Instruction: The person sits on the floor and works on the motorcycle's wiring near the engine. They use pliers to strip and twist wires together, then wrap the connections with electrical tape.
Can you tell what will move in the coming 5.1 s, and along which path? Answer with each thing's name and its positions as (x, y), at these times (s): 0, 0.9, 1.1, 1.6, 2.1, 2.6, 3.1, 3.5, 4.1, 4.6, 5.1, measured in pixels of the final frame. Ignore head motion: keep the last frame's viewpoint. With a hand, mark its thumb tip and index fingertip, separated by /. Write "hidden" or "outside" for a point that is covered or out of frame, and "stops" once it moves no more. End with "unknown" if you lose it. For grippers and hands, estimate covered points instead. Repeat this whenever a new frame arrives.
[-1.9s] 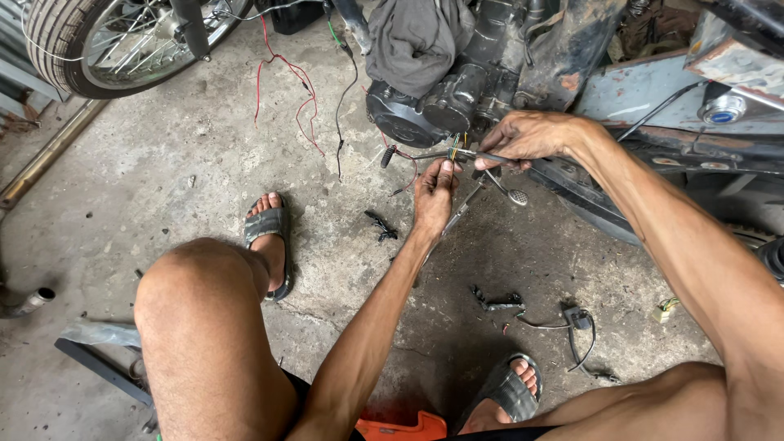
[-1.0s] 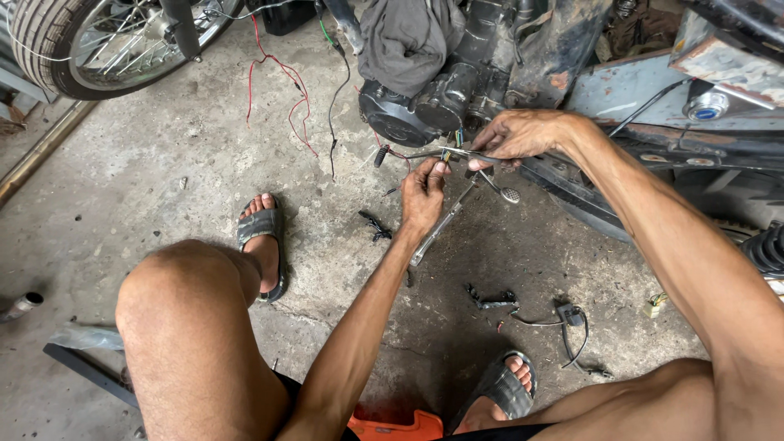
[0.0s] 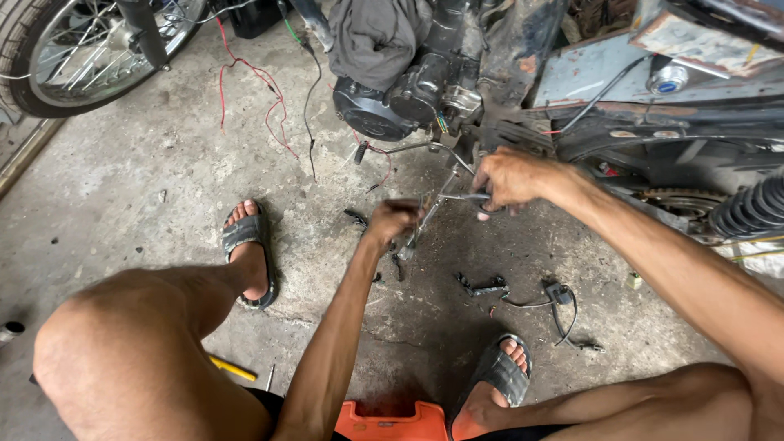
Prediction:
metal scissors with dark handles: (472, 197) (516, 267) (516, 285) (483, 294) (466, 294) (469, 309) (477, 307) (481, 297) (479, 303) stops
short wire offcut with connector: (423, 203) (517, 228) stops
left hand: (427, 215)/(422, 207) (429, 122)/(443, 117) (446, 117)/(454, 108) (443, 137)/(452, 137) (460, 218)/(462, 213) (462, 210)/(462, 201) (495, 175)/(487, 189) (479, 171)/(478, 172) (446, 128)/(447, 127) (437, 132)/(437, 128) (437, 132)/(441, 124)
right hand: (486, 220)/(476, 201) (530, 295)/(536, 282) (534, 304)/(541, 292) (478, 301)/(484, 302) (458, 298)/(462, 301) (464, 301)/(478, 304) (487, 316)/(487, 314) (491, 320)/(497, 318) (508, 202)/(512, 200) (450, 133)/(443, 129) (447, 129)/(443, 120)

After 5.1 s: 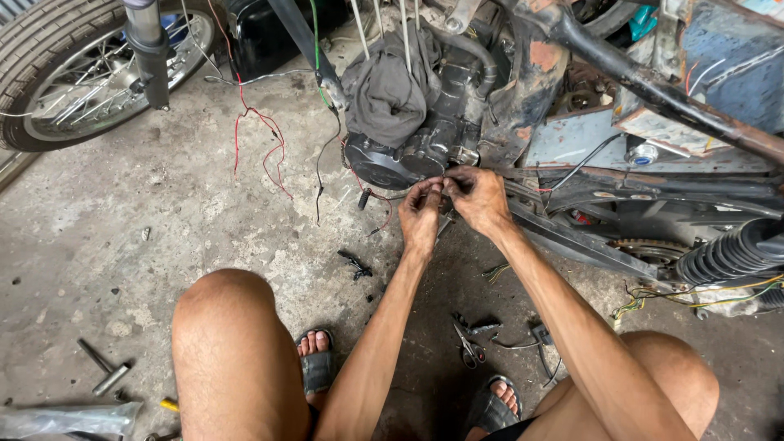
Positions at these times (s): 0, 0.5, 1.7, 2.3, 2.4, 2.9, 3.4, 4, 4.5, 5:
left hand: (436, 186)/(440, 179) (450, 174)/(446, 177) (447, 186)/(449, 185) (448, 187)/(446, 186) (443, 184)/(437, 180) (437, 178)/(444, 182) (440, 180)/(448, 182) (438, 181)/(435, 180) (435, 182)/(442, 188) (442, 181)/(444, 183)
right hand: (445, 183)/(441, 175) (458, 178)/(453, 171) (454, 179)/(453, 175) (453, 180)/(453, 177) (449, 182)/(450, 179) (454, 182)/(455, 178) (460, 188)/(458, 182) (447, 183)/(447, 183) (446, 180)/(444, 177) (450, 186)/(449, 181)

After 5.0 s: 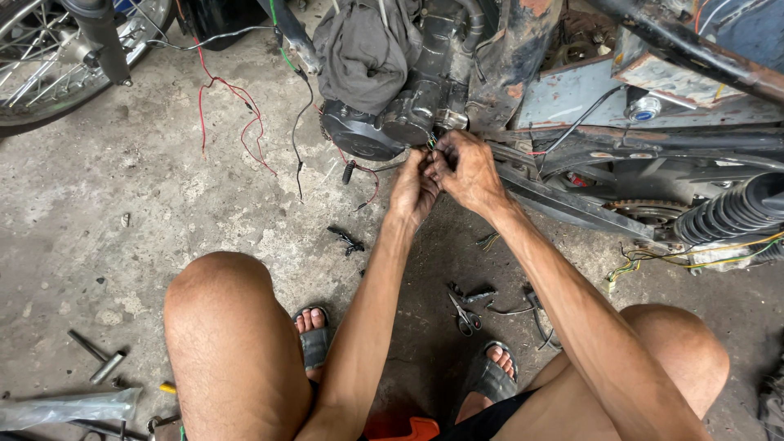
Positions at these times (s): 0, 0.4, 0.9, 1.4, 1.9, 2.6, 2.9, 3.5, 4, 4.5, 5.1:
right hand: (438, 154)/(438, 149) (434, 160)/(435, 156) (438, 164)/(435, 154) (430, 148)/(430, 154) (440, 152)/(438, 153) (443, 152)/(443, 151) (435, 150)/(434, 149) (431, 156)/(425, 161) (429, 154)/(429, 153) (433, 150)/(432, 155) (435, 159)/(435, 156)

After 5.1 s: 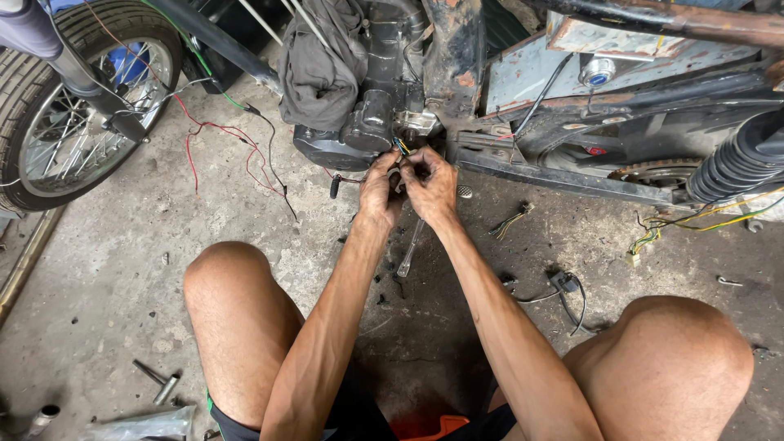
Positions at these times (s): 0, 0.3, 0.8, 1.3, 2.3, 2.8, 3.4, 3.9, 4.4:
right hand: (406, 165)/(405, 162) (399, 169)/(401, 164) (404, 168)/(401, 168) (401, 161)/(398, 167) (411, 160)/(404, 169) (417, 151)/(408, 156) (409, 155)/(410, 147) (398, 166)/(395, 169) (413, 159)/(405, 162)

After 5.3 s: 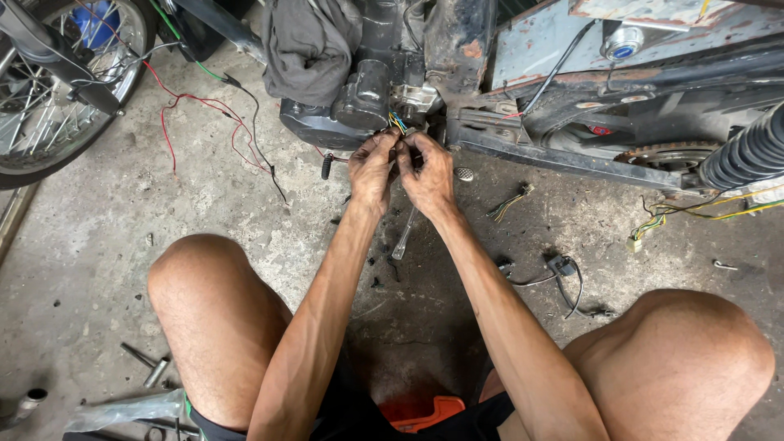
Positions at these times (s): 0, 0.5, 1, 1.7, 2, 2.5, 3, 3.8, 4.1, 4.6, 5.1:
metal scissors with dark handles: hidden hidden hidden hidden hidden (471, 283) (475, 284) (478, 286) (479, 287) (467, 265) (421, 152)
right hand: (401, 146)/(398, 149) (403, 144)/(402, 147) (406, 142)/(404, 142) (407, 138)/(400, 145) (404, 143)/(399, 147) (402, 139)/(397, 140) (400, 142)/(399, 139) (478, 308)/(485, 290) (489, 308)/(488, 291) (476, 281)/(477, 259) (428, 164)/(438, 148)

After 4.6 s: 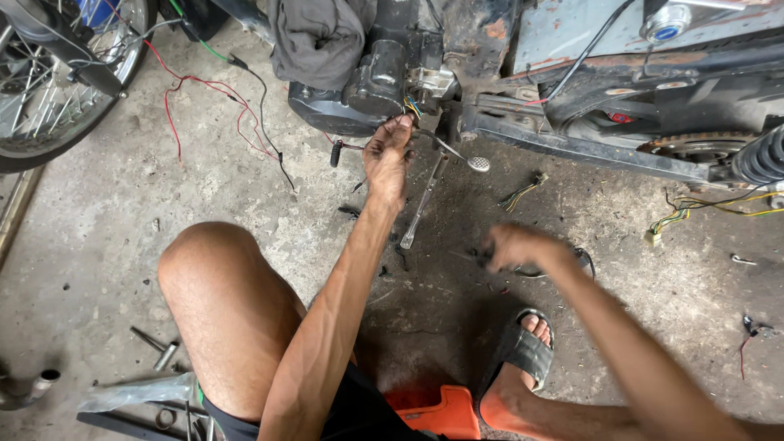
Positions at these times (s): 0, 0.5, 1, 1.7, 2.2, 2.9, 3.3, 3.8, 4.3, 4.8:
metal scissors with dark handles: (480, 257) (443, 141) (430, 141) (413, 128) (430, 165) (450, 234) (471, 259) (479, 272) stops
left hand: (409, 119)/(409, 119) (402, 121)/(398, 118) (407, 132)/(402, 129) (408, 131)/(404, 129) (399, 171)/(403, 179) (424, 110)/(420, 118) (408, 119)/(409, 118) (406, 128)/(402, 125) (405, 124)/(405, 124) (406, 127)/(410, 126)
right hand: (488, 274)/(489, 250) (445, 153)/(455, 136) (439, 146)/(451, 145) (412, 138)/(426, 125) (447, 194)/(449, 158) (456, 236)/(458, 239) (482, 266)/(482, 269) (418, 174)/(427, 166) (421, 119)/(420, 109) (406, 116)/(408, 106)

